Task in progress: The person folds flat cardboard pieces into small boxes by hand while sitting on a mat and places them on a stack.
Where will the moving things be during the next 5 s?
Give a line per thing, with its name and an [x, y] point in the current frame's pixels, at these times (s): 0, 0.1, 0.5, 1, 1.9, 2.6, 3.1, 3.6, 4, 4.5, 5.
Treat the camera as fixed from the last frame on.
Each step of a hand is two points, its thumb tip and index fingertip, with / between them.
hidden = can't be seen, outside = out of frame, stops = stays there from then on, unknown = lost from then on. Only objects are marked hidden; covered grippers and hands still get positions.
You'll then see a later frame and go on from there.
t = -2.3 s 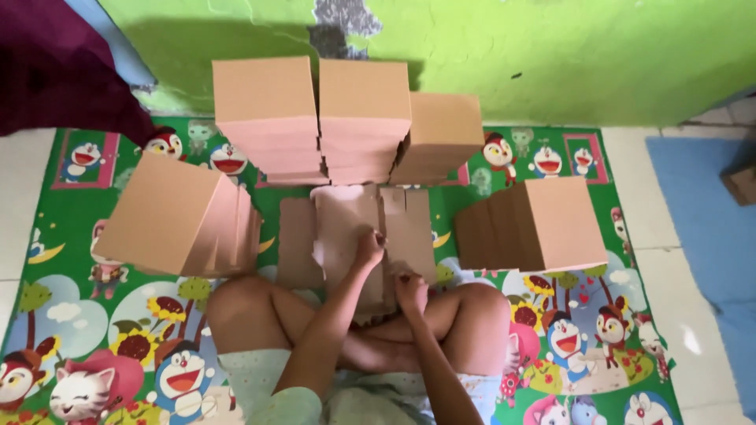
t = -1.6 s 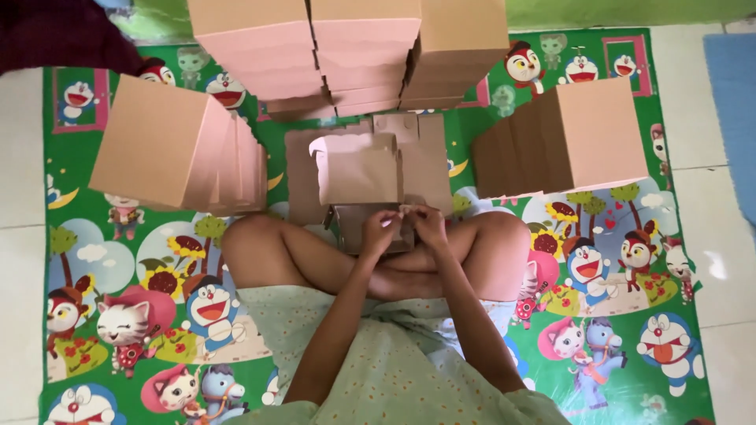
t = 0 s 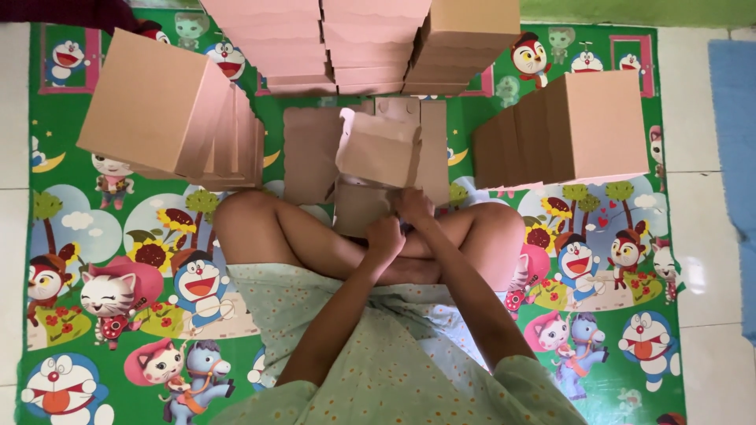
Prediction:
small brown cardboard box with scalloped lid: [373, 177] [373, 176] [366, 163] [365, 174] [370, 170] [371, 167] [366, 174] [362, 172] [363, 172] [361, 173] [358, 176]
left hand: [402, 230]/[394, 231] [401, 228]/[394, 228] [382, 210]/[385, 203] [350, 200]/[349, 197] [375, 202]/[374, 199] [386, 199]/[388, 193] [390, 202]/[390, 193] [381, 204]/[385, 195] [383, 205]/[389, 188] [386, 204]/[392, 189] [389, 200]/[390, 203]
right hand: [396, 197]/[407, 199] [396, 198]/[404, 200] [405, 170]/[403, 172] [357, 229]/[364, 232] [414, 197]/[414, 204] [394, 199]/[396, 196] [390, 201]/[392, 199] [391, 199]/[395, 198] [389, 199]/[392, 196] [391, 200]/[394, 196] [419, 208]/[413, 196]

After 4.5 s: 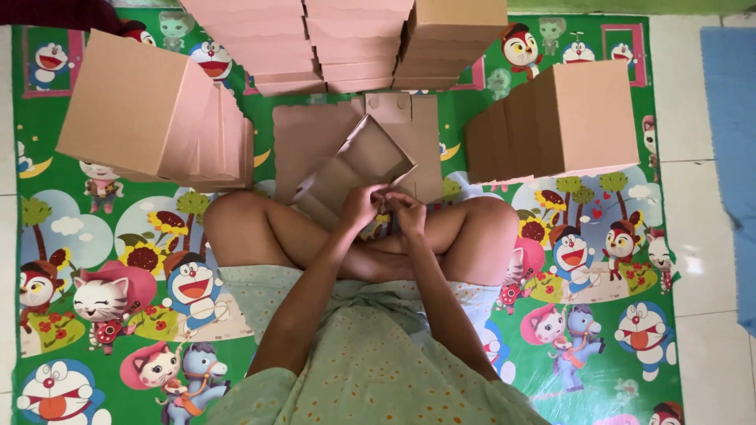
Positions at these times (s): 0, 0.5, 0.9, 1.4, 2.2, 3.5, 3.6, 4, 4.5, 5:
small brown cardboard box with scalloped lid: [356, 169] [353, 172] [367, 162] [373, 154] [371, 160] [358, 169] stops
left hand: [381, 199]/[388, 184] [384, 195]/[386, 199] [389, 193]/[385, 189] [341, 213]/[345, 195] [353, 219]/[357, 219] [361, 217]/[354, 218] stops
right hand: [387, 195]/[390, 191] [415, 203]/[408, 191] [403, 189]/[399, 186] [378, 230]/[382, 223] [365, 203]/[363, 209] [363, 223]/[364, 220] [364, 221]/[365, 218] [365, 219]/[367, 217] [366, 223]/[368, 220] [366, 217]/[368, 216]

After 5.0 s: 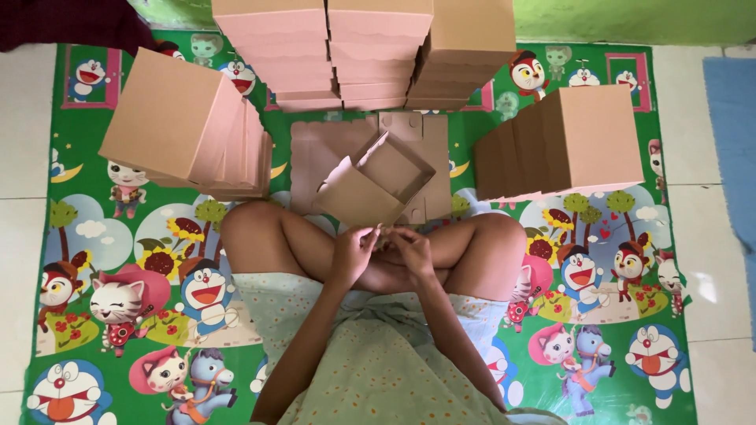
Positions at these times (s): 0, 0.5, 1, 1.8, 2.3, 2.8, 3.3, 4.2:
small brown cardboard box with scalloped lid: [377, 183] [372, 184] [369, 184] [367, 177] [366, 174] [394, 209] [383, 212] [369, 212]
left hand: [380, 231]/[376, 230] [383, 236]/[381, 231] [379, 230]/[381, 224] [375, 223]/[381, 220] [389, 226]/[386, 213] [358, 201]/[357, 203] [373, 229]/[372, 214] [383, 226]/[380, 217]
right hand: [384, 230]/[386, 229] [387, 235]/[388, 232] [383, 236]/[382, 233] [387, 230]/[386, 226] [397, 216]/[391, 214] [430, 263]/[420, 214] [401, 242]/[417, 209] [405, 223]/[403, 218]

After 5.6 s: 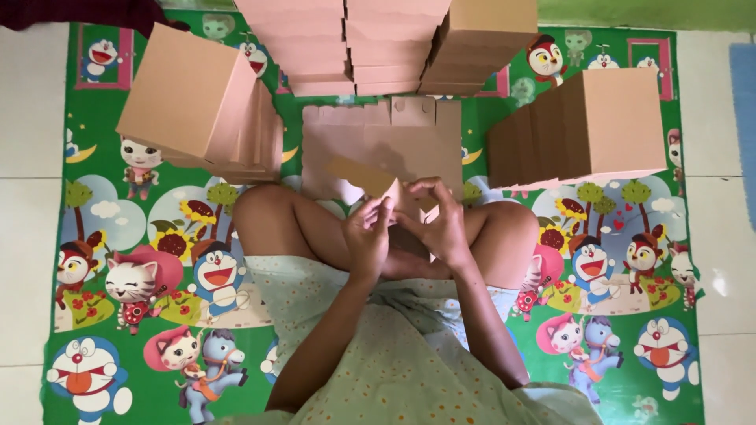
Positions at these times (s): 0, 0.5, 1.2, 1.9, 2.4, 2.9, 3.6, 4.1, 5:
small brown cardboard box with scalloped lid: [390, 203] [397, 190] [387, 170] [388, 191] [389, 184] [395, 181] [391, 196] [388, 203] [368, 183]
left hand: [390, 201]/[391, 200] [365, 176]/[345, 149] [365, 164]/[344, 139] [361, 225]/[355, 218] [368, 155]/[332, 152] [352, 175]/[353, 153] [367, 191]/[352, 171] [369, 209]/[352, 179] [392, 224]/[408, 183]
right hand: [393, 217]/[411, 189] [425, 179]/[445, 138] [418, 169]/[454, 136] [413, 214]/[421, 216] [424, 174]/[438, 164] [435, 178]/[434, 164] [422, 199]/[433, 178] [402, 214]/[415, 195] [399, 217]/[404, 198]

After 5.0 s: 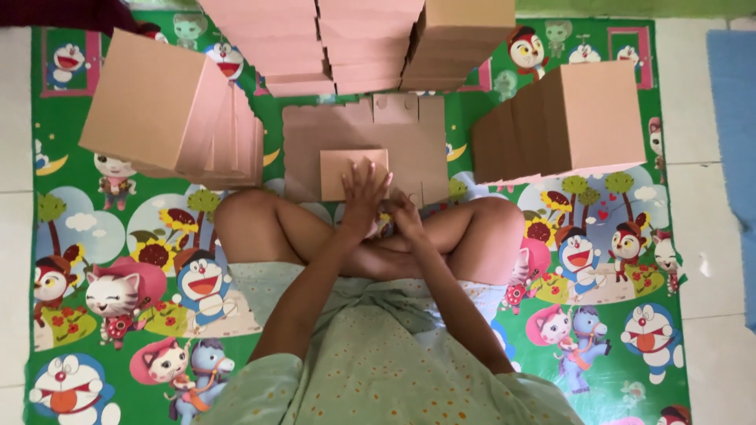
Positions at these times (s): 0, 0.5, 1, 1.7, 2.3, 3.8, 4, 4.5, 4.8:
small brown cardboard box with scalloped lid: [352, 174] [361, 181] [582, 20] [504, 0] outside stops
flat die-cut cardboard box blank: [365, 139] [365, 139] [365, 139] [365, 139] [378, 173] [367, 180] [366, 180] stops
left hand: [377, 214]/[392, 172] [350, 175]/[329, 166] [255, 232]/[237, 222] [216, 190]/[109, 169] [239, 200]/[152, 193] [367, 227]/[373, 198] [371, 239]/[372, 198] [374, 244]/[371, 196] [368, 240]/[372, 202]
right hand: [383, 206]/[389, 187] [381, 201]/[391, 195] [613, 32]/[631, 13] [553, 7]/[558, 7] [427, 204]/[454, 186] [416, 219]/[433, 181] [416, 219]/[430, 184] [395, 217]/[402, 187] [405, 159]/[410, 157]

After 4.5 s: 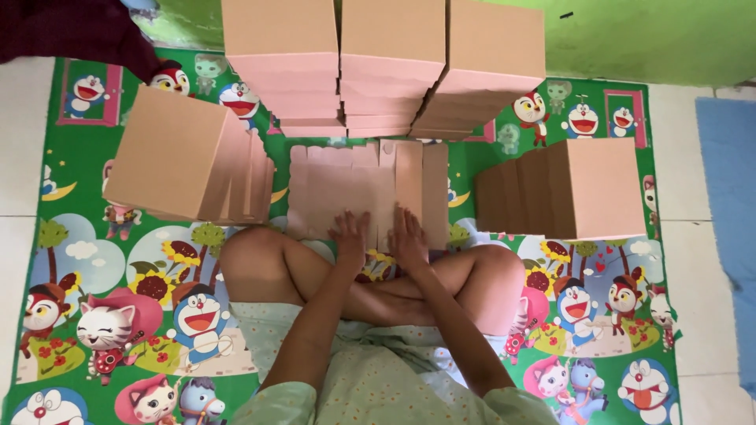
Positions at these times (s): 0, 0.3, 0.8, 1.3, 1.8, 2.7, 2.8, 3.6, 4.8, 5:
flat die-cut cardboard box blank: [360, 195] [358, 196] [353, 196] [358, 173] [354, 188] [359, 190] [359, 188] [348, 150] [334, 163] [332, 163]
left hand: [368, 259]/[367, 212] [362, 254]/[368, 217] [358, 240]/[364, 219] [367, 231]/[370, 192] [369, 191]/[350, 164] [347, 233]/[356, 188] [347, 226]/[354, 185] [363, 178]/[353, 170] [297, 171]/[292, 154] [295, 169]/[290, 138]
right hand: [389, 232]/[398, 204] [401, 178]/[406, 177] [393, 203]/[414, 200] [403, 201]/[414, 186] [346, 221]/[356, 202] [375, 156]/[379, 136] [371, 159]/[374, 137] [365, 200]/[367, 179] [391, 204]/[392, 172] [391, 213]/[390, 177]

